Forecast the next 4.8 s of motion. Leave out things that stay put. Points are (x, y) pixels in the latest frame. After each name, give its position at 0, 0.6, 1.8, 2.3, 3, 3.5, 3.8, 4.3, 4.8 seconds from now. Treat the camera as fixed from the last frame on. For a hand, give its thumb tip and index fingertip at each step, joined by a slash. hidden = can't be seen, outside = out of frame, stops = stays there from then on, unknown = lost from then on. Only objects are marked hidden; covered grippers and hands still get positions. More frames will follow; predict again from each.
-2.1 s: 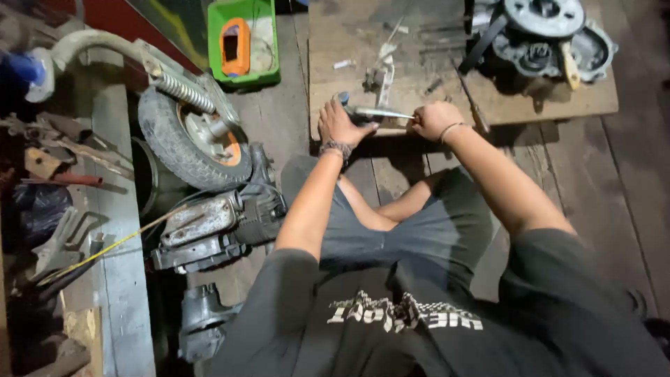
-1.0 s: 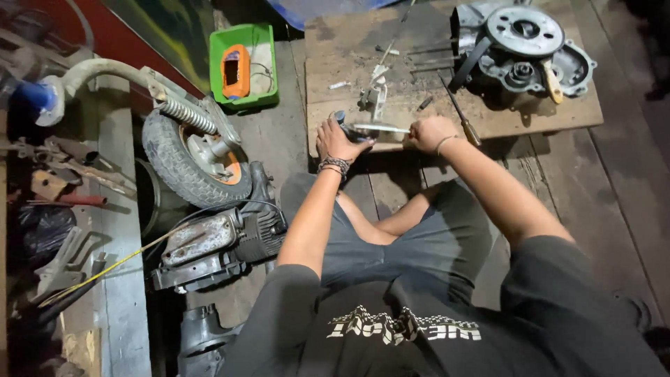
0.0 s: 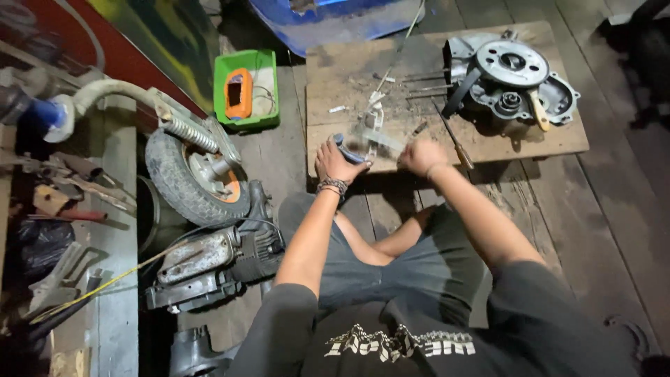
wire brush with red handle: (387, 141) (393, 126) (390, 123) (378, 159) (378, 159) (384, 142) (382, 149) (388, 123) (380, 154)
right hand: (406, 156)/(411, 158) (414, 140)/(420, 139) (407, 141)/(415, 143) (404, 171)/(410, 170) (402, 169)/(407, 167) (410, 152)/(414, 151) (409, 157)/(414, 156) (406, 140)/(413, 141) (401, 166)/(405, 167)

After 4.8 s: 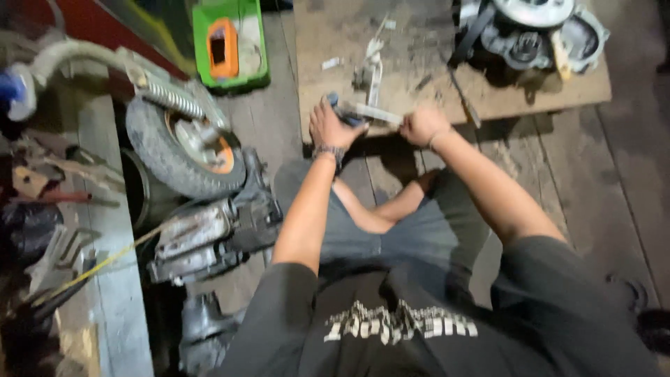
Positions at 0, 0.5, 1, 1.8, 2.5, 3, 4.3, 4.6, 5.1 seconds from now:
wire brush with red handle: (382, 115) (385, 101) (384, 98) (382, 108) (388, 89) (376, 117) (401, 58) (403, 62) (423, 77)
right hand: (403, 128)/(409, 128) (412, 110)/(419, 108) (403, 122)/(411, 123) (402, 138)/(411, 143) (408, 111)/(412, 111) (405, 131)/(408, 127) (439, 39)/(439, 42) (435, 43)/(443, 44) (421, 115)/(433, 101)

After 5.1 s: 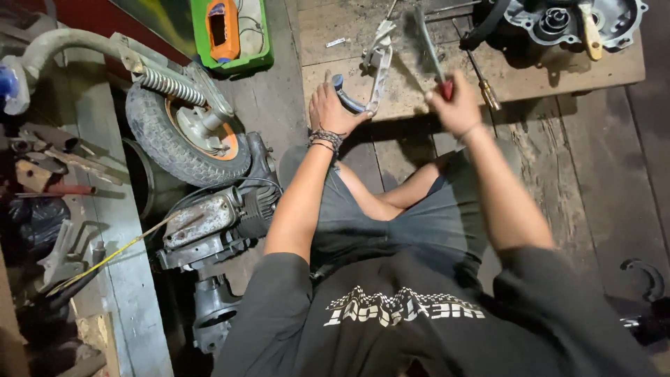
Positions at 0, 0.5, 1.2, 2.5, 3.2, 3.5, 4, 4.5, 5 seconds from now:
wire brush with red handle: (432, 54) (408, 70) (424, 50) (406, 50) (404, 46) (402, 40) (382, 61) (402, 46) (398, 60)
left hand: (371, 113)/(324, 71) (375, 110)/(336, 71) (381, 112)/(342, 75) (377, 116)/(338, 78) (378, 117)/(337, 80) (375, 119)/(338, 77) (355, 103)/(339, 73) (379, 114)/(336, 76) (381, 116)/(337, 76)
right hand: (429, 96)/(443, 80) (419, 107)/(424, 74) (416, 77)/(430, 59) (404, 60)/(410, 51) (390, 62)/(404, 40) (382, 60)/(411, 38) (365, 102)/(384, 66) (397, 65)/(410, 39) (393, 81)/(407, 59)

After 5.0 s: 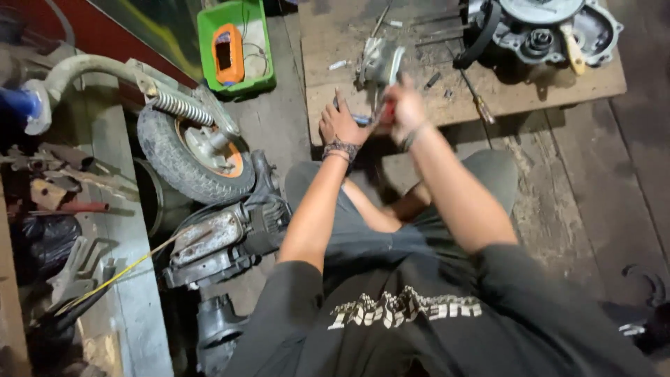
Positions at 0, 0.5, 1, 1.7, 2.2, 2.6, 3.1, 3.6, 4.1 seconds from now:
wire brush with red handle: (392, 73) (399, 60) (397, 66) (383, 70) (402, 98) (394, 85) (371, 80) (390, 51) (399, 49)
left hand: (378, 125)/(336, 90) (378, 126)/(339, 86) (381, 121)/(340, 86) (374, 118)/(334, 82) (376, 119)/(332, 83) (374, 120)/(331, 85) (370, 110)/(330, 82) (380, 116)/(335, 84) (377, 118)/(331, 83)
right hand: (388, 92)/(401, 72) (379, 85)/(400, 65) (408, 121)/(402, 86) (399, 119)/(393, 87) (419, 150)/(409, 114) (397, 133)/(404, 100) (371, 118)/(381, 86) (387, 76)/(395, 46) (400, 88)/(417, 46)

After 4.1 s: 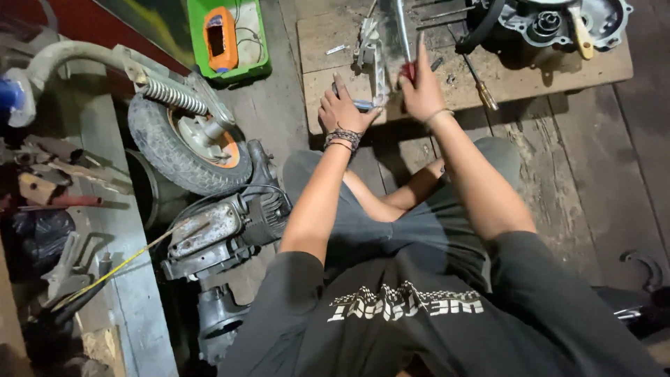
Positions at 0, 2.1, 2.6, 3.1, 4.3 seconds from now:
wire brush with red handle: (403, 37) (368, 68) (366, 63) (364, 58) (369, 85)
right hand: (403, 78)/(422, 33) (383, 52)/(388, 33) unknown

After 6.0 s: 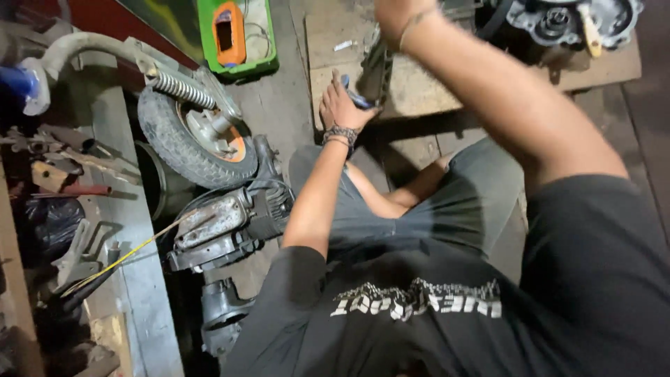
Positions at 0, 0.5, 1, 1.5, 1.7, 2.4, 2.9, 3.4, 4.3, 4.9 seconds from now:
wire brush with red handle: (375, 65) (380, 69) (404, 39) (413, 59) (448, 53) (404, 39) (429, 43) (394, 51) (392, 54) (423, 48)
right hand: (390, 38)/(396, 28) (380, 46)/(391, 47) (431, 40)/(447, 44) (440, 70)/(445, 77) (455, 79)/(451, 96) (391, 58)/(408, 30) (419, 58)/(423, 43) (387, 61)/(399, 43) (376, 72)/(401, 52) (408, 61)/(416, 46)

